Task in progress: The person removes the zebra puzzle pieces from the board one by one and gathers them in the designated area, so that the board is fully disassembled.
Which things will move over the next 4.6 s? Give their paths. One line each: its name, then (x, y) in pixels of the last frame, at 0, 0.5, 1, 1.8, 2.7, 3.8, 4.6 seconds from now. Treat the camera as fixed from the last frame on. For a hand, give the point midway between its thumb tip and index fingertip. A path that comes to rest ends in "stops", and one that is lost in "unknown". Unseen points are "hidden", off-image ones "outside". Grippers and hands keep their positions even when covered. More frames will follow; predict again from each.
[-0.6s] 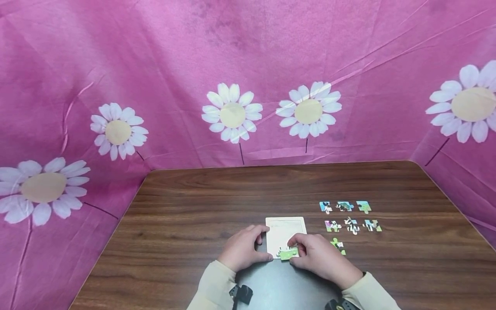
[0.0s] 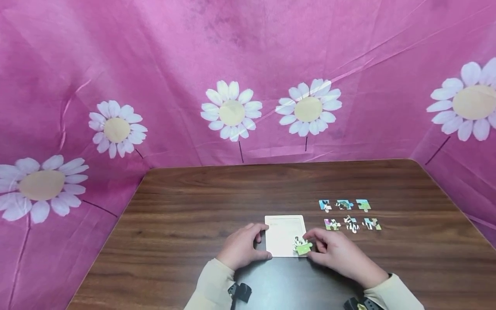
green puzzle piece with zebra legs: (303, 248) (319, 245) (324, 244) (352, 244) (360, 245) stops
right hand: (311, 251) (327, 249) (330, 246) (363, 246) (369, 246) (306, 254) (302, 256)

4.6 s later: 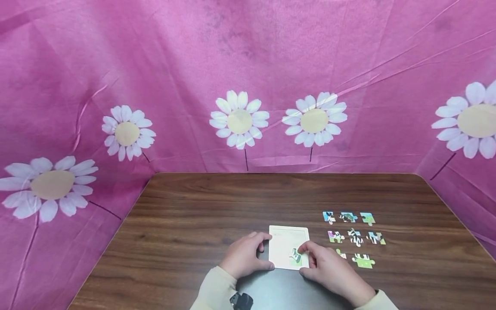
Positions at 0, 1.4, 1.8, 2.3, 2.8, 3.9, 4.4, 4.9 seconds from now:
green corner puzzle piece with zebra rump: (296, 257) (278, 254) (278, 254) (288, 260) (308, 257) (354, 254) (370, 256) (384, 258)
right hand: (305, 266) (287, 259) (288, 258) (298, 266) (318, 262) (366, 257) (384, 258) (396, 262)

